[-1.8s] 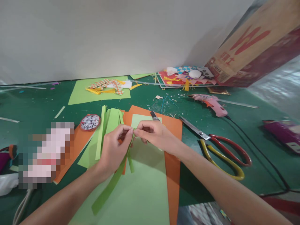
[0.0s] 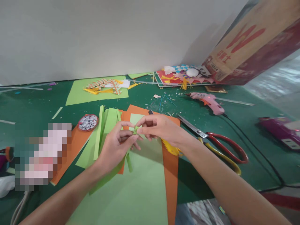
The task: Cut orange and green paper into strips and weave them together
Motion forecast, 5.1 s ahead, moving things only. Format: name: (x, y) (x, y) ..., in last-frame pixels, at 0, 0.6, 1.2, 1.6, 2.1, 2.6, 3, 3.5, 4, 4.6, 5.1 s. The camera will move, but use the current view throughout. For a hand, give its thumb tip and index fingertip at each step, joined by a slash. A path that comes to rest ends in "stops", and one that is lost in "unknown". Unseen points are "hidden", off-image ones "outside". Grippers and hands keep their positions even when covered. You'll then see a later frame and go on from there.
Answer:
long light green paper strip: (113, 172) (117, 168) (123, 170) (118, 169) (114, 172) (114, 176) (103, 178) (105, 174) (101, 179) (109, 175) (118, 175)
left hand: (138, 134)/(134, 128) (141, 137)/(134, 133) (137, 132)/(130, 131) (133, 131)/(132, 130) (131, 132)/(132, 138) (132, 132)/(133, 139) (133, 130)/(134, 138) (134, 130)/(137, 137) (135, 131)/(138, 138) (136, 133)/(139, 140) (139, 138)/(138, 138)
right hand: (135, 132)/(137, 131) (134, 138)/(145, 136) (135, 134)/(140, 135) (133, 133)/(139, 136) (135, 134)/(137, 140) (137, 134)/(138, 141) (136, 133)/(139, 138) (137, 131)/(139, 134) stops

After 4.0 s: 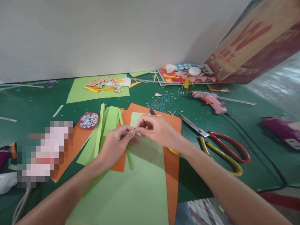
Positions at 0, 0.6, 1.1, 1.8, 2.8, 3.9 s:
long light green paper strip: (102, 176) (110, 173) (119, 173) (115, 168) (123, 164) (131, 176)
left hand: (136, 129)/(138, 136) (137, 131)/(140, 138) (140, 136)/(139, 137) (139, 131)/(141, 135) (137, 128)/(141, 139) (135, 132)/(137, 143)
right hand: (137, 128)/(139, 132) (138, 130)/(138, 132) (138, 130)/(138, 132) (135, 132)/(142, 132) (137, 132)/(141, 132) (133, 135)/(138, 133)

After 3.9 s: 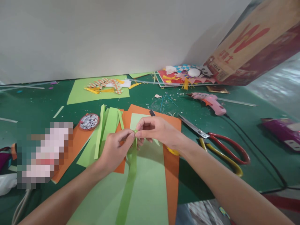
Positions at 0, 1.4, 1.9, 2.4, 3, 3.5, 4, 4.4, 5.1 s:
long light green paper strip: (131, 177) (132, 174) (133, 171) (133, 171) (138, 176) (127, 175) (127, 173) (123, 167) (124, 170)
left hand: (136, 133)/(138, 144) (137, 136)/(140, 146) (136, 137)/(137, 148) (137, 138)/(139, 149) (139, 140)/(143, 143) (141, 138)/(144, 144) (139, 136)/(142, 144) (139, 135)/(141, 142) (138, 136)/(141, 146)
right hand: (133, 137)/(139, 134) (135, 138)/(141, 135) (137, 135)/(144, 133) (136, 137)/(145, 135) (135, 134)/(146, 135) (135, 134)/(145, 136) (135, 130)/(141, 134) (137, 127)/(142, 131) (133, 128)/(141, 132)

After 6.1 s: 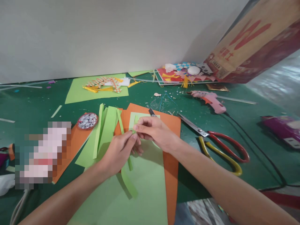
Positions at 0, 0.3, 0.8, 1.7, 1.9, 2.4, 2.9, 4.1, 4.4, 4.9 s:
long light green paper strip: (123, 167) (123, 167) (125, 165) (126, 161) (126, 161) (126, 161) (128, 148) (133, 132) (133, 130) (134, 129)

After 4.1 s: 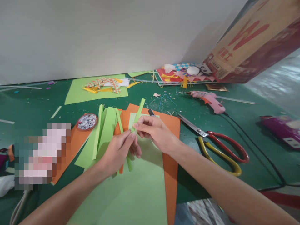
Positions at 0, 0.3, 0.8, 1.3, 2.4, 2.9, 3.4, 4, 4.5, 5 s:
long light green paper strip: (132, 133) (132, 131) (134, 129) (135, 127) (133, 123) (136, 120) (136, 117) (134, 114) (138, 110) (139, 107)

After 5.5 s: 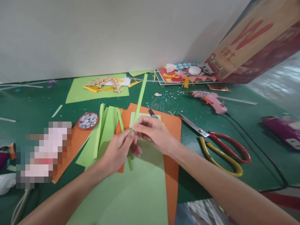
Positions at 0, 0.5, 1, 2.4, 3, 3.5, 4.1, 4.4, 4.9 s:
long light green paper strip: (139, 105) (147, 99) (153, 95) (140, 102) (127, 103) (125, 102) (124, 102) (124, 102) (127, 101)
left hand: (135, 133)/(134, 144) (135, 134)/(134, 145) (135, 133)/(136, 146) (129, 127)/(134, 136) (131, 126)/(128, 135) (130, 126)/(127, 134) (129, 124)/(127, 133) (130, 125)/(127, 134) (131, 126)/(128, 135)
right hand: (132, 125)/(140, 131) (134, 122)/(144, 129) (139, 116)/(148, 124) (128, 131)/(141, 134) (125, 142)/(138, 144) (123, 140)/(137, 144) (122, 142)/(139, 144) (123, 143)/(139, 144) (124, 140)/(138, 143)

